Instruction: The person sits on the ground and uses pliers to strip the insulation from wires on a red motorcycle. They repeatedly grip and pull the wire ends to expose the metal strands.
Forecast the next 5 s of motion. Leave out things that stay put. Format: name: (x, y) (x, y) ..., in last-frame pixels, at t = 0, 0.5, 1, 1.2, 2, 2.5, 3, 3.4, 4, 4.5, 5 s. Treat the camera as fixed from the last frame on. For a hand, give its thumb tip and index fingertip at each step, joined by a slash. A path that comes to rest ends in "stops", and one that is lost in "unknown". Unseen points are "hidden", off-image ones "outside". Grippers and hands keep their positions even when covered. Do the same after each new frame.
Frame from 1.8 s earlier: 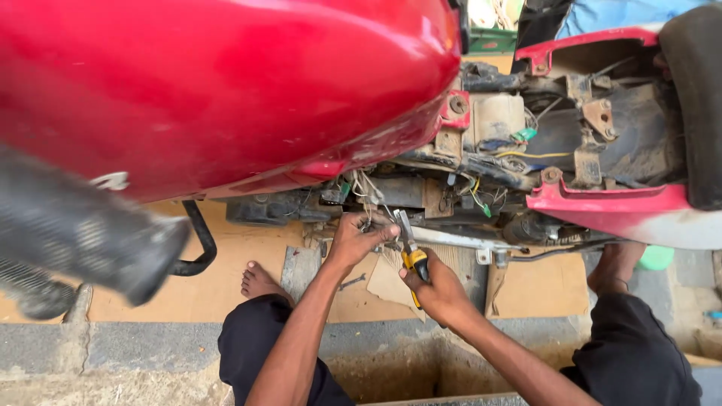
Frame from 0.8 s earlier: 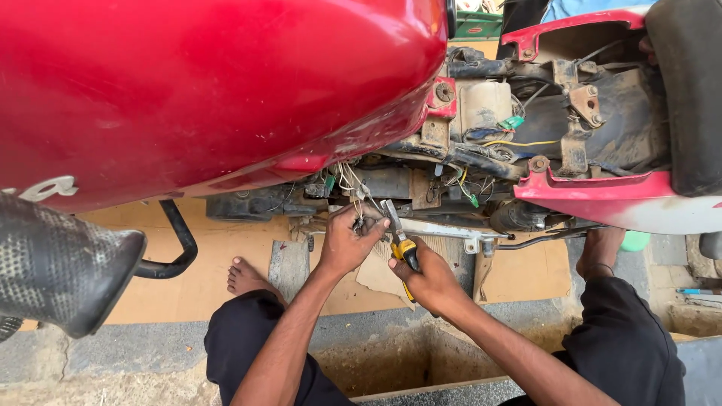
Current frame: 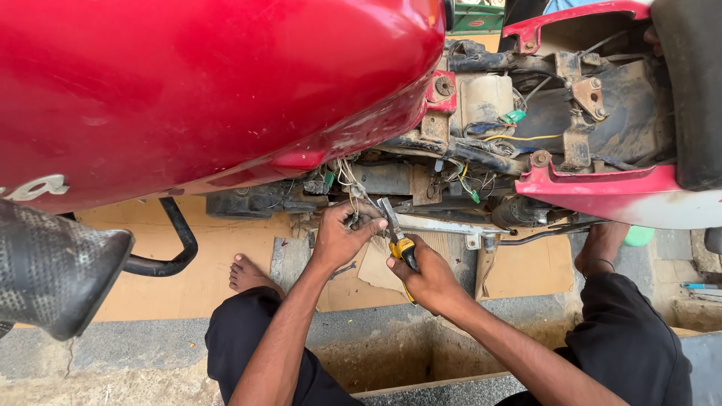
right hand: (389, 261)/(401, 247) (388, 263)/(403, 242) (387, 265)/(407, 241) (393, 268)/(405, 247) (394, 275)/(393, 249) (398, 280)/(399, 244) (386, 269)/(399, 242) (388, 265)/(402, 241) (386, 264)/(400, 244) stops

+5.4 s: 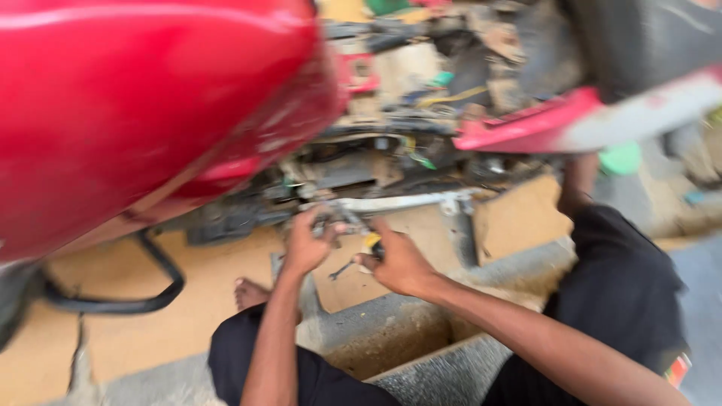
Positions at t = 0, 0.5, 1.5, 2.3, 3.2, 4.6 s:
yellow and black pliers: (370, 238) (364, 250) (359, 235) (364, 238) (414, 342) (357, 231)
bundle of motorcycle wires with connectors: (309, 196) (291, 187) (289, 188) (294, 189) (292, 198) (302, 194)
left hand: (344, 224)/(337, 216) (327, 228)/(321, 227) (313, 220)/(303, 208) (322, 222)/(318, 212) (318, 210)/(316, 203) (325, 217)/(327, 210)
right hand: (356, 259)/(370, 231) (373, 270)/(372, 244) (362, 250)/(371, 233) (371, 252)/(375, 232) (401, 352)/(409, 349) (344, 229)/(342, 232)

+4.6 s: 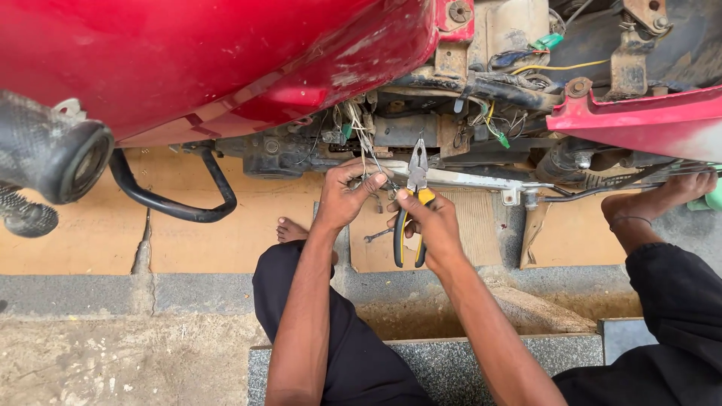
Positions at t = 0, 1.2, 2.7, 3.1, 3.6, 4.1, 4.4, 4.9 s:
yellow and black pliers: (414, 200) (410, 207) (426, 198) (431, 194) (435, 188) (446, 185) (450, 183) (426, 210)
left hand: (385, 178)/(388, 172) (388, 185)/(392, 182) (401, 202)/(398, 196) (396, 201)/(396, 202) (384, 196)/(382, 200) (375, 192)/(374, 197) (375, 191)/(375, 193) (384, 201)/(382, 197)
right hand: (402, 194)/(398, 197) (401, 197)/(397, 207) (409, 194)/(409, 200) (412, 189)/(412, 194) (417, 186)/(421, 194) (425, 184)/(428, 188) (428, 182)/(431, 185) (406, 211)/(407, 209)

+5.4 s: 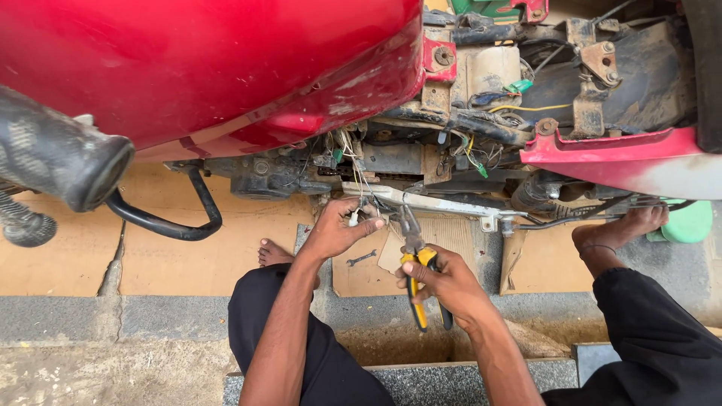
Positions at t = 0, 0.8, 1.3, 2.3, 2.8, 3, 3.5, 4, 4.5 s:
yellow and black pliers: (417, 259) (411, 251) (417, 248) (386, 246) (368, 228) (367, 222) (367, 220) (352, 224) (360, 227)
bundle of motorcycle wires with connectors: (358, 174) (359, 176) (350, 164) (360, 173) (352, 158) stops
left hand: (382, 225)/(375, 218) (378, 223)/(373, 217) (297, 202)/(313, 214) (275, 202)/(282, 211) (267, 198)/(275, 204) (267, 196)/(275, 208) (261, 193)/(271, 207) (263, 192)/(272, 205) (276, 190)/(282, 199)
right hand: (406, 264)/(402, 259) (398, 257)/(400, 257) (403, 254)/(406, 256) (377, 251)/(374, 235) (361, 226)/(360, 226) (360, 219)/(358, 228) (363, 219)/(360, 219) (355, 219)/(350, 221) (362, 220)/(355, 223)

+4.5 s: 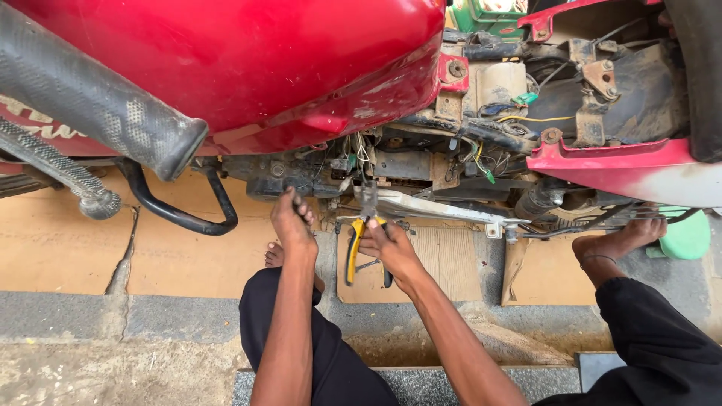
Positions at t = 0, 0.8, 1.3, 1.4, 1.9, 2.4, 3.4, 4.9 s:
yellow and black pliers: (369, 228) (424, 256) (419, 254) (416, 254) (408, 251) (415, 243) (414, 240) (398, 256)
bundle of motorcycle wires with connectors: (364, 159) (369, 162) (375, 167) (374, 167) (375, 169) (370, 165) (372, 167) (368, 172)
left hand: (290, 190)/(296, 199) (375, 178)/(368, 178) (379, 187)/(372, 183) (379, 186)/(376, 181) (381, 190)/(382, 186) (382, 186)/(381, 181) (386, 197)/(381, 185) (385, 200)/(388, 190)
right hand: (371, 220)/(364, 224) (419, 264)/(414, 259) (416, 263)/(413, 251) (415, 262)/(412, 246) (407, 256)/(404, 248) (410, 245)/(406, 248) (411, 242)/(408, 247) (385, 266)/(393, 251)

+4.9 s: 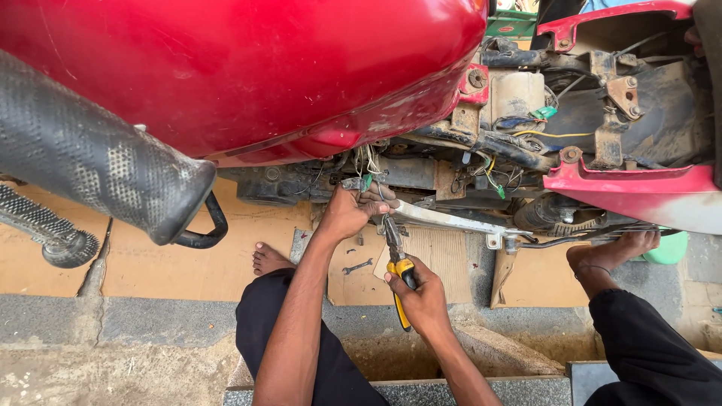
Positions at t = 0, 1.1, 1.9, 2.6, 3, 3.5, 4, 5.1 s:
yellow and black pliers: (399, 266) (381, 281) (384, 274) (381, 273) (383, 273) (385, 273) (399, 263) (397, 264)
left hand: (386, 207)/(390, 197) (385, 205)/(393, 189) (386, 206)/(395, 191) (386, 204)/(394, 191) (383, 205)/(393, 193) (391, 212)/(392, 191) (384, 219)/(383, 212) (383, 218)/(371, 223)
right hand: (386, 276)/(393, 260) (375, 285)/(370, 281) (379, 276)/(374, 274) (376, 279)/(372, 272) (376, 275)/(375, 270) (366, 276)/(370, 277) (387, 270)/(405, 262) (388, 270)/(404, 259)

